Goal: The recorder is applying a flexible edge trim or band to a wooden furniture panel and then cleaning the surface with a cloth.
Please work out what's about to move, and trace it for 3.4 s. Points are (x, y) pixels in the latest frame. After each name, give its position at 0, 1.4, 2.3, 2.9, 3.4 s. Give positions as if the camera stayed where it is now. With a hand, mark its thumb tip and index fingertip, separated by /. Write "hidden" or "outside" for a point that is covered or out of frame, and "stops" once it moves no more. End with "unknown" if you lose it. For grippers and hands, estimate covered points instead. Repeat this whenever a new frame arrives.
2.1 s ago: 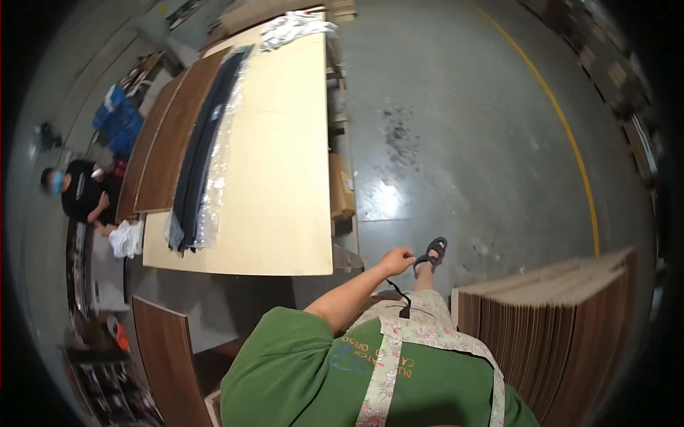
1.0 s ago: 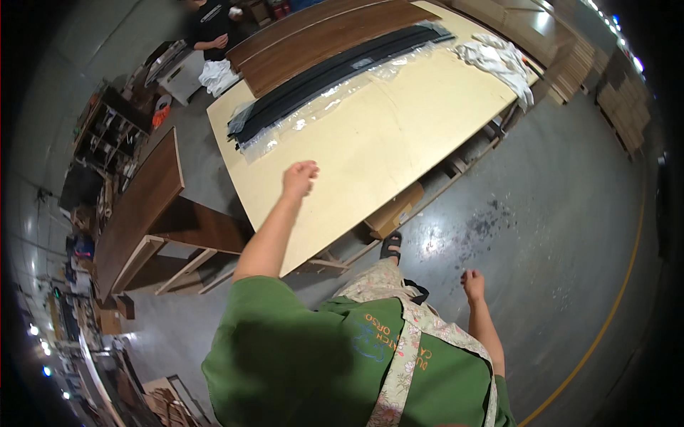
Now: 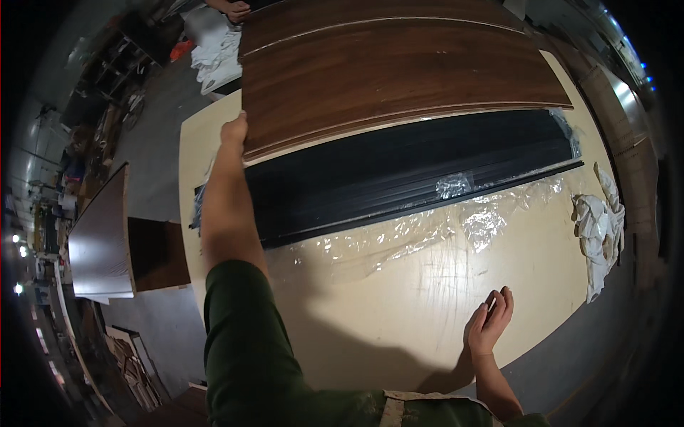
brown wood-grain panel: (395, 69) (421, 77) (464, 66) (468, 78) (436, 95)
left hand: (245, 113)/(240, 122) (271, 106)/(253, 114) (416, 167)/(399, 146) (246, 147)/(217, 158) (224, 131)/(227, 145)
right hand: (488, 307)/(498, 293) (484, 314)/(495, 300) (541, 214)/(544, 199) (575, 105)/(575, 116) (573, 87)/(575, 95)

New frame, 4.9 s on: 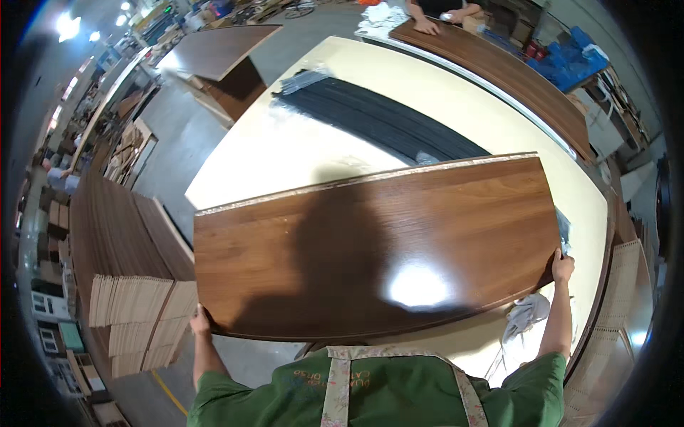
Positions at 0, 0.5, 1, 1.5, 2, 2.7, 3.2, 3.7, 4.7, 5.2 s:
brown wood-grain panel: (385, 251) (370, 262) (368, 267) (356, 285) (348, 275) (339, 294) (358, 290) (363, 283) (352, 281) (343, 242)
left hand: (200, 303)/(202, 312) (214, 330)/(226, 340) (235, 333)/(245, 337) (244, 369)/(261, 368) (287, 407)/(293, 406) (270, 396)/(294, 395) (336, 406)/(357, 401) (286, 333)/(309, 334) (280, 343)/(296, 345) (282, 302)/(299, 307)
right hand: (559, 251)/(567, 258) (395, 336)/(395, 327) (310, 354)/(312, 365) (304, 378)/(305, 378) (329, 395)/(325, 398) (414, 377)/(411, 379) (424, 422)/(417, 415) (435, 422)/(428, 412) outside/(444, 421) (499, 317)/(505, 328)

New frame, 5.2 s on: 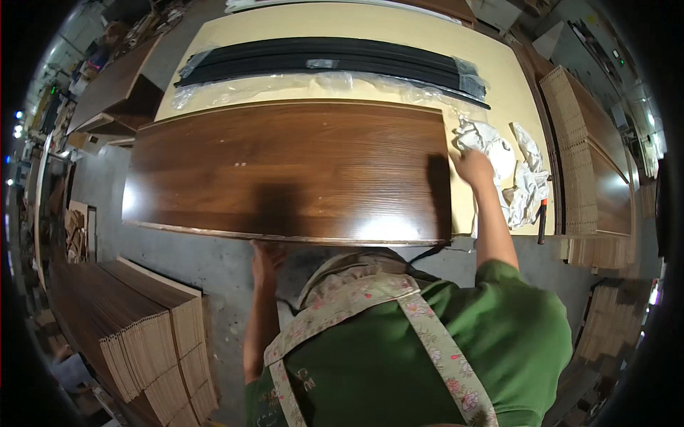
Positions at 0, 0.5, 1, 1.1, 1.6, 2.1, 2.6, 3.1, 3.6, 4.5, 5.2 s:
black edge trim strip: hidden hidden hidden (330, 79) (324, 78) (326, 81) (292, 144) (314, 206) (313, 222) (346, 225) (352, 225)
left hand: (254, 240)/(273, 242) (254, 272)/(271, 273) (228, 283)/(243, 282) (215, 274)/(230, 275) (218, 298)/(230, 296) (193, 253)/(199, 254) (271, 174)/(263, 157) (274, 210)/(275, 201) (314, 225)/(317, 216) (319, 227)/(326, 218) (344, 227)/(350, 219)
right hand: (449, 151)/(464, 163) (397, 87)/(398, 78) (411, 69)/(411, 67) (412, 70)/(414, 69) (390, 90)/(397, 90) (392, 94)/(394, 85) (360, 164)/(365, 157) (365, 220)/(372, 210) (389, 224)/(398, 217) (443, 229)/(447, 224) (440, 226)/(446, 224)

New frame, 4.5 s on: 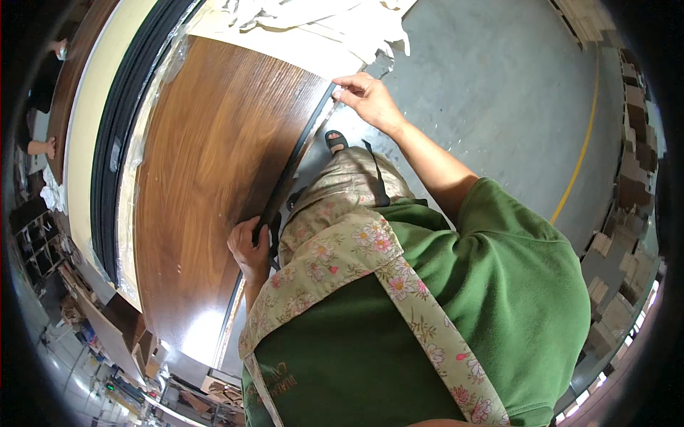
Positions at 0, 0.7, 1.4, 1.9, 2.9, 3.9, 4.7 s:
left hand: (264, 229)/(257, 219) (274, 206)/(266, 197) stops
right hand: (336, 94)/(335, 83) (331, 96)/(334, 84) (331, 94)/(336, 84) (330, 95)/(336, 85) (324, 98)/(336, 86) (325, 98)/(334, 87) (339, 96)/(345, 97)

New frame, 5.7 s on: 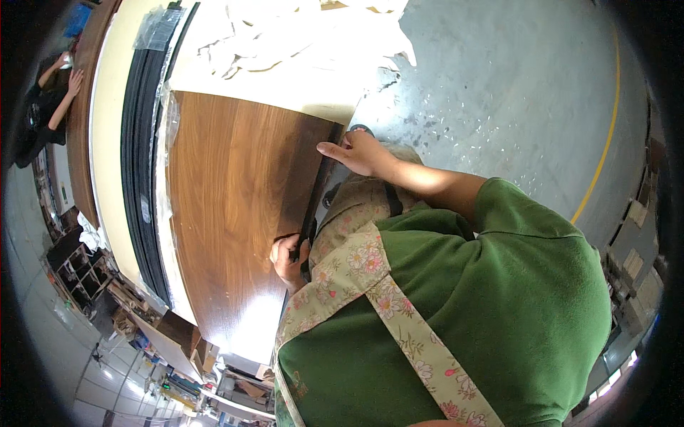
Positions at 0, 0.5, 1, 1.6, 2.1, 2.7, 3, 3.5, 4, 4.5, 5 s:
black edge trim strip: (303, 233) (309, 221) (299, 261) (288, 290) (286, 295) (284, 298) (282, 304) (275, 321) (276, 330) (275, 340) (274, 340)
left hand: (304, 240)/(296, 238) (307, 222)/(300, 227) (314, 217)/(305, 222) (275, 317)/(281, 324) (276, 313)/(280, 306) (274, 314)/(278, 311) (269, 328)/(271, 323) (266, 334)/(269, 332) (268, 335)/(271, 333) (267, 342)/(270, 339) (267, 344)/(268, 339)
right hand: (320, 149)/(359, 161) (320, 151)/(345, 160) (333, 147)/(351, 161) (287, 279)/(284, 266) (289, 277)/(286, 265) (286, 287)/(281, 279) (276, 310)/(272, 304) (270, 332)/(264, 325) (272, 336)/(267, 329) (271, 346)/(271, 342) (268, 346)/(269, 340)

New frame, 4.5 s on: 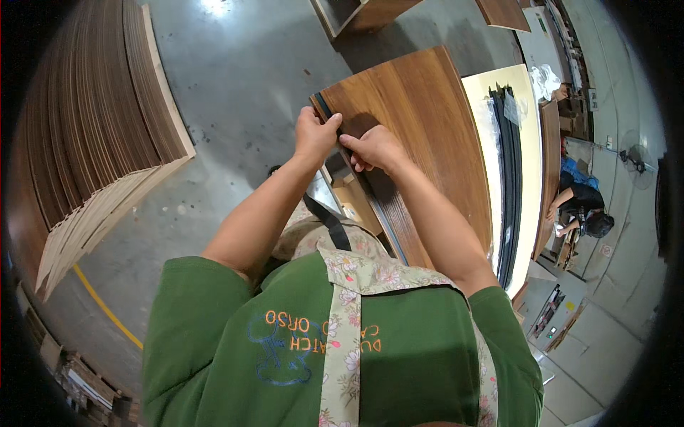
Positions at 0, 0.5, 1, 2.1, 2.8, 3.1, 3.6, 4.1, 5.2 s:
brown wood-grain panel: (427, 171) (427, 171) (427, 171) (427, 171) (427, 171) (427, 171) (427, 171) (409, 200) (420, 205)
black edge trim strip: (382, 216) (384, 217) (380, 214) (382, 215) (394, 251) (399, 255) (401, 256) (397, 253) (406, 274)
left hand: (336, 114)/(325, 112) (331, 107)/(328, 108) (334, 111)/(326, 113) (345, 131)/(335, 136) (381, 211)/(369, 206) (378, 219)/(366, 217) (396, 240)/(398, 231) (394, 241)/(398, 235) (410, 279)/(413, 274)
right hand: (342, 137)/(356, 162) (343, 128)/(353, 149) (342, 124)/(353, 146) (380, 248)/(389, 227) (392, 286)/(409, 272) (401, 281)/(411, 272) (409, 262)/(412, 263) (403, 265)/(404, 259) (412, 287)/(413, 284)

